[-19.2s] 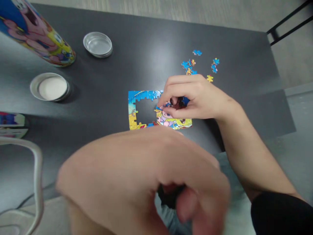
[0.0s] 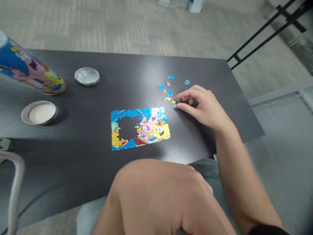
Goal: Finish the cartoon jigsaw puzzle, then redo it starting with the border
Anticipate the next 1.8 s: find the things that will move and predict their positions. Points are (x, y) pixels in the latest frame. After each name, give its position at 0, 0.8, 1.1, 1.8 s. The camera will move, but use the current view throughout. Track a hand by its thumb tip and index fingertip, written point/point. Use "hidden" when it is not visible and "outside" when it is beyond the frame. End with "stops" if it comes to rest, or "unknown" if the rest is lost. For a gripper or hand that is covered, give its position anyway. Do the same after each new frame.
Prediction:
right hand: (177, 107)/(176, 102) (179, 93)/(177, 91) (166, 93)/(166, 91) (166, 96)/(168, 92)

